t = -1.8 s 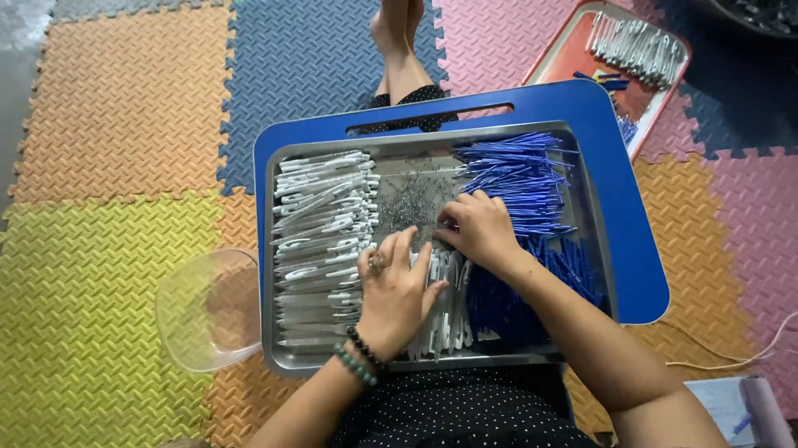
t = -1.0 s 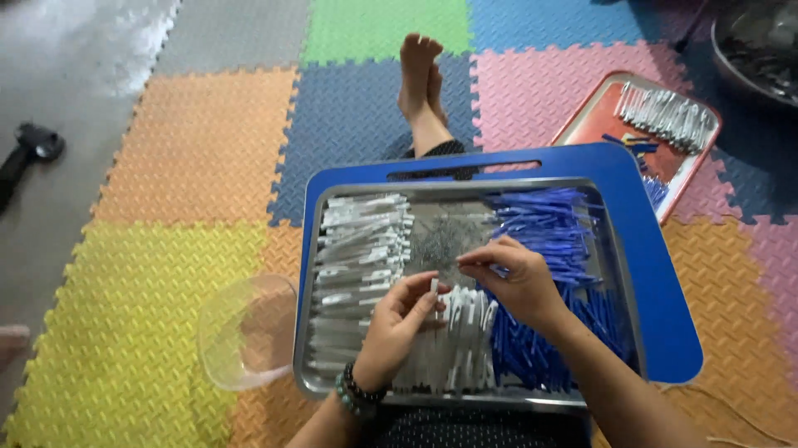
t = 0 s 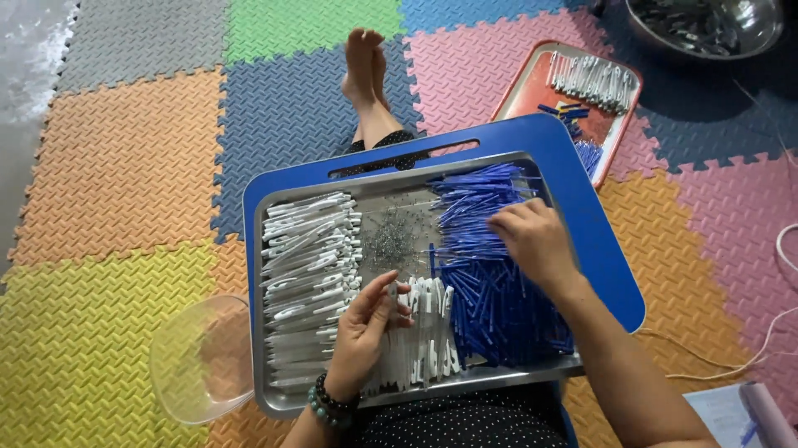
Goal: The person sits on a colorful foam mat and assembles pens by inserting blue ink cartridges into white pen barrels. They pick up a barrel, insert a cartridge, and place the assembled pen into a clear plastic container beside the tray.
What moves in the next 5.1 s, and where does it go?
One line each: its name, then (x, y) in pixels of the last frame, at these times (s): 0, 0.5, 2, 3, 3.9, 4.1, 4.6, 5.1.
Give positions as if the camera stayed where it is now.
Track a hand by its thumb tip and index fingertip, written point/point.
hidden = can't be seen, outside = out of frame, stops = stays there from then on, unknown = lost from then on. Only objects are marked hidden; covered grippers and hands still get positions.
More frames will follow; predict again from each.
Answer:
white pen barrel: (391, 302) (396, 293) (418, 311) (401, 307) (397, 309) (398, 309) (395, 296) (409, 302)
dark blue pen plunger: hidden hidden hidden (487, 254) outside outside (401, 218) (419, 251)
left hand: (389, 303)/(397, 274) (399, 302)/(393, 268) (420, 326)/(423, 281) (406, 321)/(403, 281) (403, 324)/(399, 281) (404, 323)/(400, 281) (400, 306)/(394, 265) (414, 316)/(410, 278)
right hand: (490, 229)/(489, 219) (507, 227)/(506, 221) (473, 279)/(468, 270) (496, 272)/(483, 249) outside outside (404, 232)/(394, 206) (413, 262)/(418, 233)

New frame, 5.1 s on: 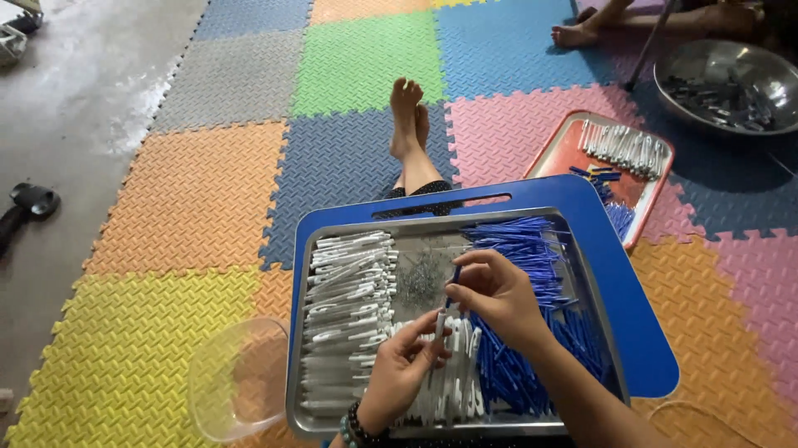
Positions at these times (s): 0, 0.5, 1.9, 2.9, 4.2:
white pen barrel: (439, 332) (423, 333) (439, 343) (257, 314) (233, 380)
dark blue pen plunger: (453, 284) (434, 297) hidden hidden hidden
left hand: (443, 345)/(442, 310) (421, 348)/(426, 326) (423, 369)/(433, 354) (279, 335)/(271, 317) (369, 363)/(373, 340)
right hand: (447, 293)/(453, 267) (431, 305)/(433, 291) (455, 314)/(453, 319) (490, 296)/(479, 282) (456, 299)/(465, 303)

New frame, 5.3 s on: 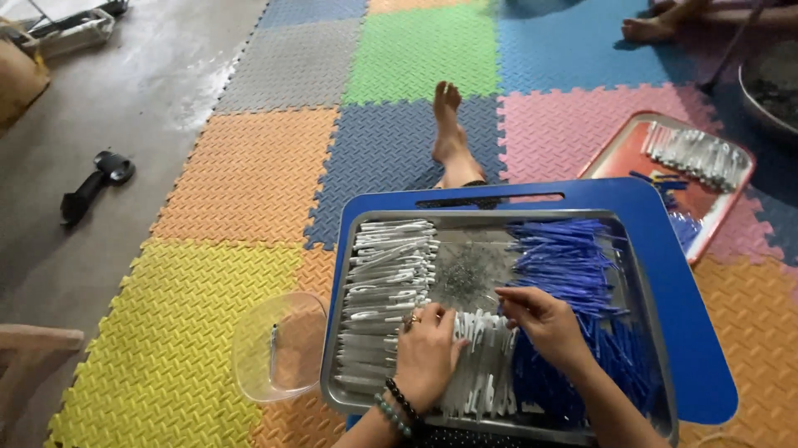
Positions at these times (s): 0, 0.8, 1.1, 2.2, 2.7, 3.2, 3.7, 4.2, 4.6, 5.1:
white pen barrel: hidden (483, 337) (479, 338) (453, 328) (453, 321) (476, 331) (475, 334) (458, 324) (480, 333) (480, 340)
blue ink cartridge: hidden hidden hidden (594, 266) (635, 248) (538, 263) (500, 294) hidden hidden hidden
dark blue pen plunger: hidden hidden hidden hidden hidden hidden hidden (515, 298) (493, 312) (493, 322)
small metal spring: (495, 292) (486, 312) (480, 320) hidden hidden hidden hidden hidden hidden hidden
left hand: (468, 341)/(454, 315) (485, 348)/(489, 329) (478, 347)/(480, 329) (456, 346)/(464, 323) (455, 344)/(463, 320) (474, 351)/(481, 327) (473, 350)/(480, 325) (461, 340)/(459, 304) (481, 360)/(479, 302) (472, 363)/(484, 314)
right hand: (506, 307)/(497, 291) (495, 324)/(493, 307) (489, 332)/(487, 318) (598, 269)/(613, 266) (646, 251)/(654, 245) (543, 262)/(558, 249) (515, 286)/(503, 278) (513, 304)/(517, 298) (499, 322)/(490, 310) (500, 330)/(491, 318)

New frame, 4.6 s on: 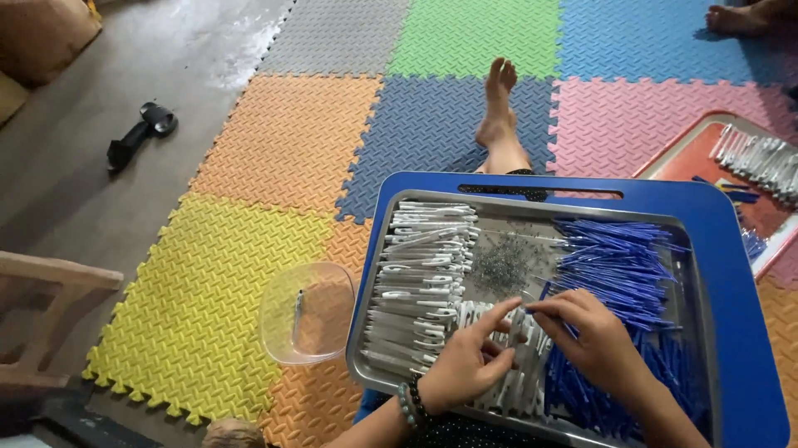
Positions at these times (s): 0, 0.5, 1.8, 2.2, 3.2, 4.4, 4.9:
white pen barrel: (515, 330) (514, 336) (549, 329) (527, 343) (518, 344) (322, 312) (322, 312)
dark blue pen plunger: (532, 310) (530, 320) (565, 304) (547, 322) hidden hidden hidden
left hand: (515, 358)/(521, 298) (505, 359)/(524, 311) (533, 350)/(551, 319) (512, 354)/(529, 336) (508, 365)/(527, 352) (252, 356)/(260, 358) unknown
right hand: (538, 321)/(528, 307) (537, 329)/(527, 316) (572, 299)/(585, 279) (559, 303)/(550, 311) (544, 320)/(535, 323) (574, 286)/(574, 281) (519, 298)/(530, 296)

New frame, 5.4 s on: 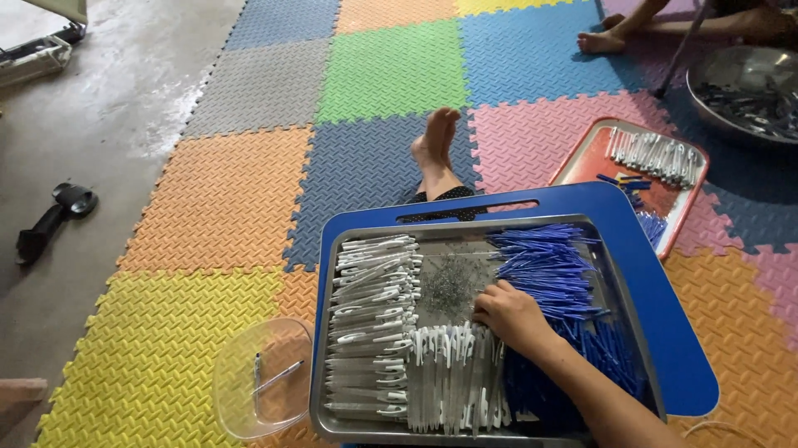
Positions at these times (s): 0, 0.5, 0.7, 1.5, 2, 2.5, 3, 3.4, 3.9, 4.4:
white pen barrel: hidden hidden hidden hidden hidden (461, 354) (455, 367) (435, 343) (447, 344) (448, 346)
blue ink cartridge: hidden hidden hidden hidden hidden hidden hidden (556, 286) (535, 296) (497, 320)
small metal spring: hidden (478, 300) (475, 300) (474, 297) (472, 297) (461, 332) (460, 351) hidden hidden hidden
left hand: (315, 416)/(328, 385) (403, 361)/(404, 336) (401, 358)/(407, 334) (251, 309)/(266, 279) (225, 331)/(246, 311) (456, 361)/(463, 346) (453, 364)/(454, 361) (433, 350)/(436, 324) (445, 353)/(454, 329) (447, 354)/(457, 331)
right hand: (471, 320)/(481, 313) (489, 309)/(482, 299) (488, 313)/(478, 296) (491, 306)/(478, 294) (483, 304)/(473, 293) (468, 342)/(465, 330) (473, 360)/(462, 351) (563, 292)/(561, 280) (553, 303)/(548, 290) (540, 317)/(532, 307)

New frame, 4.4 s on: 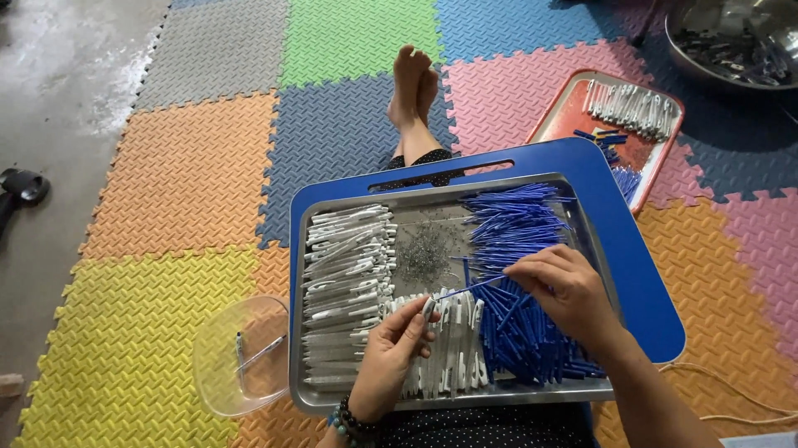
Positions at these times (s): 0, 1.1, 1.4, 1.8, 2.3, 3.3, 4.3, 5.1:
white pen barrel: (424, 315) (444, 327) (446, 328) (453, 329) (450, 315) (451, 319) (225, 332) (269, 320)
left hand: (423, 323)/(432, 299) (444, 341)/(450, 315) (446, 343)/(453, 317) (449, 346)/(460, 322) (441, 344)/(453, 322) (443, 349)/(453, 331) (229, 353)/(220, 339) (484, 329)/(480, 315)
right hand: (514, 281)/(506, 271) (490, 309)/(479, 298) (480, 314)/(467, 306) (470, 299)/(463, 284) (468, 285)/(458, 282) (464, 293)/(460, 300) (454, 277)/(462, 275) (490, 264)/(485, 250)

